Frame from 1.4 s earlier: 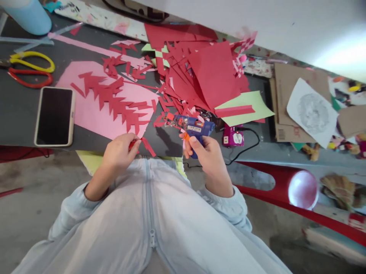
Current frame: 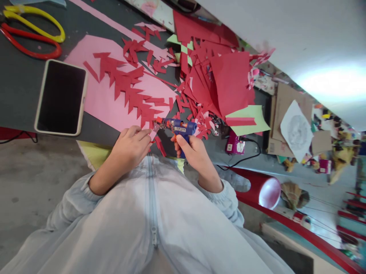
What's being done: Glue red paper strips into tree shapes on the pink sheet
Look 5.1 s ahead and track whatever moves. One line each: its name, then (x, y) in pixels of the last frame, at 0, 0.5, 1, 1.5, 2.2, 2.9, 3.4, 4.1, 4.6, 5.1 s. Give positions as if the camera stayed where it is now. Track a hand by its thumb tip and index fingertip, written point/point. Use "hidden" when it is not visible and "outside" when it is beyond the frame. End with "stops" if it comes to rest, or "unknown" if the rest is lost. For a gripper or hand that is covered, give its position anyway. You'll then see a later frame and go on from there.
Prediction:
blue hot glue gun: (182, 129) (183, 128) (190, 128) (195, 128) (199, 127) (193, 129) (185, 128) stops
right hand: (176, 134)/(171, 143) (177, 135)/(171, 142) (182, 133)/(175, 141) (188, 132)/(180, 141) (192, 132)/(182, 140) (186, 134)/(179, 144) (179, 133)/(173, 141) (179, 132)/(177, 146) (180, 132)/(176, 143) (179, 134)/(175, 143)

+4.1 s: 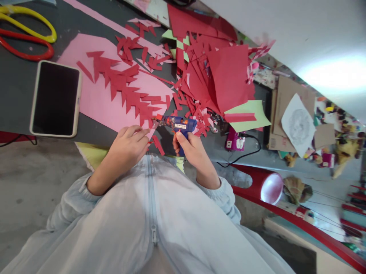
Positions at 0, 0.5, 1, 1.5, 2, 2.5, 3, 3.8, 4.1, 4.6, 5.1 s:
blue hot glue gun: (182, 126) (182, 126) (182, 127) (184, 126) (196, 126) (189, 131) stops
small red paper piece: hidden hidden hidden hidden hidden (156, 131) (163, 132) (163, 123) (161, 124) (160, 122) (162, 124)
left hand: (149, 144)/(149, 143) (149, 144)/(149, 143) (148, 144)/(150, 143) (149, 144)/(149, 142) (149, 142)/(150, 140) (158, 135)/(156, 135) (168, 132)/(160, 133) (146, 133)/(152, 128) stops
right hand: (176, 131)/(175, 144) (176, 131)/(174, 142) (176, 132)/(173, 142) (178, 132)/(172, 138) (194, 139)/(196, 128) (190, 139)/(196, 128) (160, 135)/(162, 127) (158, 121)/(155, 123) (158, 120)/(156, 126) (158, 119)/(157, 126) (158, 124)/(155, 120)

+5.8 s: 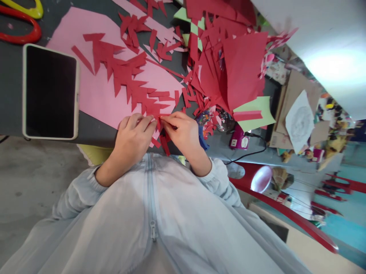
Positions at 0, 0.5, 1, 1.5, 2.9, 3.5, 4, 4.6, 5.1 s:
red jagged tree-shaped paper cutout: (128, 80) (128, 80) (128, 80) (128, 80) (125, 78) (127, 77) (126, 77) (135, 94) (141, 106)
small red paper piece: (168, 124) (165, 123) (169, 120) (168, 125) (170, 116) (168, 128) (163, 120) (169, 122) (178, 129)
left hand: (152, 131)/(158, 123) (153, 132)/(160, 127) (152, 132)/(158, 125) (152, 131)/(159, 123) (151, 114)/(152, 112) (148, 116)/(149, 116) (149, 113)/(150, 110) (108, 107)/(115, 83) (125, 110)/(124, 86)
right hand: (163, 121)/(156, 120) (162, 120)/(158, 125) (164, 121)/(160, 117) (163, 126)/(162, 125) (164, 120)/(162, 114) (177, 139)/(176, 134) (161, 116)/(156, 116) (175, 116)/(170, 121) (182, 124)/(179, 129)

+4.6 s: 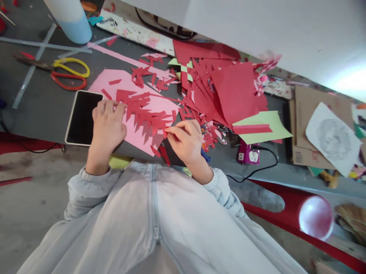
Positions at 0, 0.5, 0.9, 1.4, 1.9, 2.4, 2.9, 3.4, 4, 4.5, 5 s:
red jagged tree-shaped paper cutout: (142, 114) (146, 122) (146, 129) (149, 120) (144, 127) (148, 123) (148, 124) (149, 121) (147, 119) (150, 121) (142, 115)
small red paper piece: (166, 133) (173, 138) (173, 141) (174, 132) (170, 148) (171, 149) (172, 150) (172, 148) (171, 148) stops
left hand: (122, 123)/(128, 107) (133, 126)/(134, 109) (134, 126)/(135, 113) (129, 113)/(131, 113) (122, 110)/(122, 111) (131, 104)/(128, 110) (132, 105)/(133, 111) (133, 103)/(136, 110) (139, 99)/(134, 102) (137, 109)/(140, 106) (137, 137)/(137, 135)
right hand: (170, 128)/(166, 132) (175, 134)/(172, 138) (177, 139)/(173, 142) (181, 132)/(183, 132) (167, 135)/(167, 132) (174, 133)/(169, 132) (170, 134)/(170, 131) (179, 128)/(176, 127) (155, 143)/(156, 135) (171, 138)/(164, 135) (167, 139)/(163, 138)

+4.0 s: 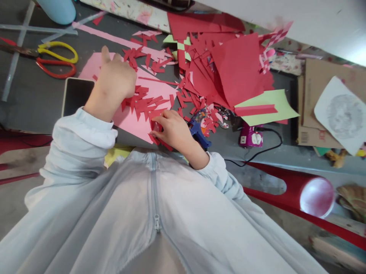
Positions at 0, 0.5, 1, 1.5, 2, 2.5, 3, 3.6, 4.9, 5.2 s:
red jagged tree-shaped paper cutout: (143, 107) (146, 108) (137, 102) (135, 102) (134, 102) (134, 102) (135, 102) (135, 101) (142, 98) (142, 98)
small red paper piece: (169, 135) (169, 135) (166, 136) (168, 133) (168, 133) (168, 133) (168, 133) (168, 133) (167, 123) (165, 123)
left hand: (132, 84)/(127, 88) (130, 94)/(134, 91) (132, 125)/(133, 123) (135, 121)/(135, 110) (135, 123)/(136, 112) (134, 123)/(136, 112) (134, 123)/(136, 111) (135, 124)/(135, 111) (158, 110)/(160, 117) (157, 110)/(157, 120)
right hand: (153, 131)/(153, 123) (168, 125)/(161, 122) (165, 126)/(161, 125) (158, 103)/(152, 100) (148, 99)/(143, 97) (145, 95)/(146, 99) (160, 96)/(161, 103) (156, 101)/(159, 106) (175, 102)/(177, 111) (167, 104)/(171, 111)

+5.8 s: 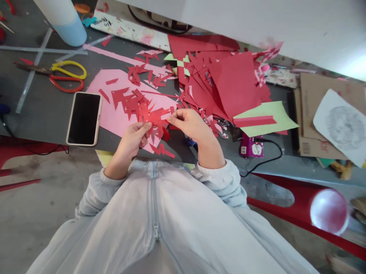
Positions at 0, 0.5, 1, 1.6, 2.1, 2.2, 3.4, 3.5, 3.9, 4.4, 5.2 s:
red jagged tree-shaped paper cutout: (144, 111) (141, 111) (137, 109) (141, 111) (155, 90) (163, 92) (263, 68) (257, 68) (262, 64) (255, 63) (251, 62)
left hand: (155, 122)/(149, 132) (152, 131)/(149, 142) (128, 115)/(130, 113) (115, 97)/(115, 94) (148, 59)/(150, 50) (159, 52)/(163, 43) (163, 146)/(162, 146) (167, 141)/(166, 142) (175, 145)/(174, 144) (175, 130)/(180, 118) (172, 106)/(162, 88)
right hand: (164, 118)/(170, 124) (165, 122)/(168, 123) (161, 125)/(159, 121) (163, 132)/(162, 128) (171, 113)/(180, 94) (174, 103)/(183, 77) (294, 25)/(313, 21) (282, 26)/(305, 30) (286, 18)/(320, 16) (282, 19)/(294, 18) (282, 21)/(292, 13)

